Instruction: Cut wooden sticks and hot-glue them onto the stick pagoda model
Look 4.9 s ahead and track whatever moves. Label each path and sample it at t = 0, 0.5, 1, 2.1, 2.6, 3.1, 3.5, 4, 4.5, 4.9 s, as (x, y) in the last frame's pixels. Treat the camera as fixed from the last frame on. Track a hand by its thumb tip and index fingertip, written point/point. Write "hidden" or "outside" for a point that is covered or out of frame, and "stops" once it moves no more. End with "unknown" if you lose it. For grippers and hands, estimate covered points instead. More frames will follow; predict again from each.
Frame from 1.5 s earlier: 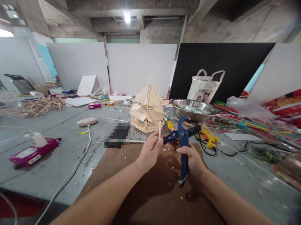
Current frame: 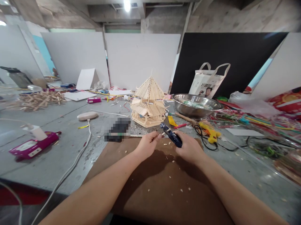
blue cutting pliers: (174, 137) (173, 138) (173, 138) (173, 139) (173, 139) (172, 140) (180, 153) stops
thin wooden stick: (159, 136) (159, 136) (159, 136) (159, 135) (160, 136) (161, 135) (161, 142) stops
left hand: (161, 135)/(163, 139) (161, 136)/(161, 141) (161, 135)/(158, 142) (164, 135)/(163, 142) (165, 135)/(163, 142) (163, 136)/(161, 142) (162, 140)/(161, 147) (157, 144)/(157, 145) stops
right hand: (177, 145)/(171, 135) (177, 146)/(172, 136) (176, 146)/(172, 138) (174, 146)/(171, 141) (175, 146)/(171, 140) (174, 147)/(172, 143) (173, 152)/(175, 155) stops

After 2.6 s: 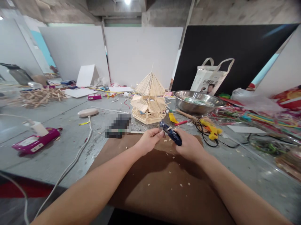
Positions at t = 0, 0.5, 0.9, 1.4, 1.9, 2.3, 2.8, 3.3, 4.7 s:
blue cutting pliers: (174, 136) (173, 137) (181, 149) (179, 149) (179, 149) (179, 149) (175, 139) (175, 141) (178, 153)
thin wooden stick: (160, 132) (161, 131) (162, 138) (159, 140) (159, 139) (159, 139) (161, 130) (162, 132) (158, 139)
left hand: (166, 131)/(163, 138) (164, 132)/(162, 138) (163, 137)/(162, 144) (157, 141)/(157, 141) (157, 141)/(157, 141) (158, 140)/(157, 140) (162, 132)/(161, 139) (164, 134)/(163, 141) (159, 139)/(159, 143)
right hand: (176, 143)/(172, 136) (174, 143)/(172, 140) (173, 149)/(175, 151) (171, 149)/(173, 152) (171, 150)/(174, 152) (171, 149)/(173, 152) (173, 144)/(172, 140) (174, 146)/(175, 142) (169, 153)/(171, 154)

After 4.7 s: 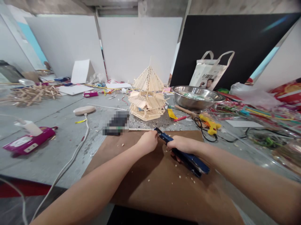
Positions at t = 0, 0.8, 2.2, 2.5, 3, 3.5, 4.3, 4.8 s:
blue cutting pliers: (178, 149) (178, 148) (177, 136) (177, 136) (176, 136) (177, 136) (178, 142) (179, 143)
thin wooden stick: (158, 136) (157, 135) (165, 130) (165, 131) (165, 131) (164, 131) (159, 129) (160, 131)
left hand: (158, 136)/(158, 139) (157, 133)/(156, 139) (165, 131)/(167, 135) (166, 132)/(167, 136) (167, 132)/(164, 139) (167, 132)/(163, 139) (161, 128)/(161, 134) (162, 131)/(163, 137)
right hand: (169, 149)/(170, 150) (169, 147)/(171, 151) (179, 143)/(173, 131) (179, 144)/(173, 131) (179, 144)/(174, 132) (179, 143)/(175, 134) (172, 143)/(173, 144) (173, 146)/(172, 146)

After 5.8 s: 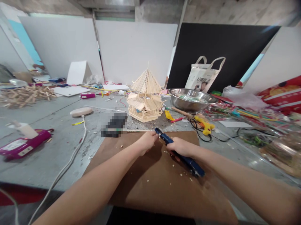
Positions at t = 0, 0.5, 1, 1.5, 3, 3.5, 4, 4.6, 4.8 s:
blue cutting pliers: (176, 149) (176, 150) (176, 149) (182, 127) (172, 134) (172, 134) (172, 134) (172, 138) (173, 142)
thin wooden stick: (158, 135) (156, 136) (155, 135) (154, 126) (161, 130) (161, 130) (161, 130) (159, 128) (158, 131)
left hand: (159, 134)/(159, 141) (157, 136)/(156, 138) (155, 135)/(154, 138) (154, 127)/(156, 128) (161, 132)/(160, 139) (161, 132)/(161, 138) (162, 132)/(161, 139) (160, 130)/(160, 132) (158, 132)/(157, 134)
right hand: (168, 150)/(171, 152) (167, 149)/(170, 153) (166, 149)/(169, 151) (177, 130)/(177, 122) (174, 142)/(170, 131) (174, 141)/(170, 132) (175, 141)/(170, 132) (170, 142)/(170, 139) (169, 145)/(169, 146)

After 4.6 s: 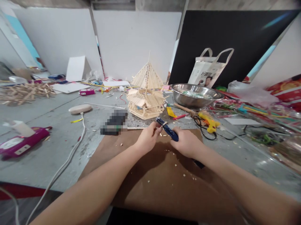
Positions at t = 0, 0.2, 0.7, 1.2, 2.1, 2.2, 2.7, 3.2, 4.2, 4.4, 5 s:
blue cutting pliers: (174, 136) (175, 141) (176, 151) (177, 152) (180, 152) (180, 152) (179, 152) (179, 152) (188, 135) (189, 137) (184, 137)
thin wooden stick: (160, 126) (160, 129) (157, 134) (157, 134) (157, 134) (157, 134) (156, 133) (156, 133) (154, 129) stops
left hand: (161, 128)/(161, 130) (159, 130)/(158, 132) (155, 138)/(155, 136) (153, 139)/(154, 137) (158, 133)/(158, 139) (158, 133)/(158, 139) (157, 134)/(158, 139) (157, 133)/(157, 138) (154, 130)/(153, 132) stops
right hand: (172, 140)/(172, 137) (170, 144)/(171, 145) (167, 150)/(170, 153) (167, 150)/(170, 152) (169, 150)/(169, 152) (168, 150)/(169, 152) (168, 150)/(171, 153) (167, 150)/(171, 152) (176, 138)/(186, 133) (175, 133)/(181, 126) (164, 117)/(164, 114)

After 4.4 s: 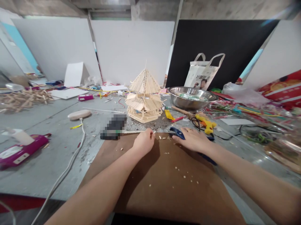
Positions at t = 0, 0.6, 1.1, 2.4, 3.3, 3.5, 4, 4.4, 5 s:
blue cutting pliers: (187, 139) (182, 140) (182, 140) (182, 140) (197, 134) (201, 132) (207, 131) (184, 136) (180, 140)
thin wooden stick: (153, 133) (153, 132) (153, 131) (156, 130) (156, 128) (159, 127) (163, 127) (167, 132) (167, 134)
left hand: (154, 134)/(153, 136) (154, 134)/(152, 136) (153, 134)/(152, 136) (153, 132)/(155, 133) (155, 130)/(156, 134) (158, 129)/(160, 132) (161, 131)/(163, 133) (164, 135)/(166, 137) (164, 137)/(168, 138)
right hand: (174, 135)/(179, 128) (163, 120)/(162, 116) (164, 119)/(165, 119) (178, 131)/(180, 127) unknown

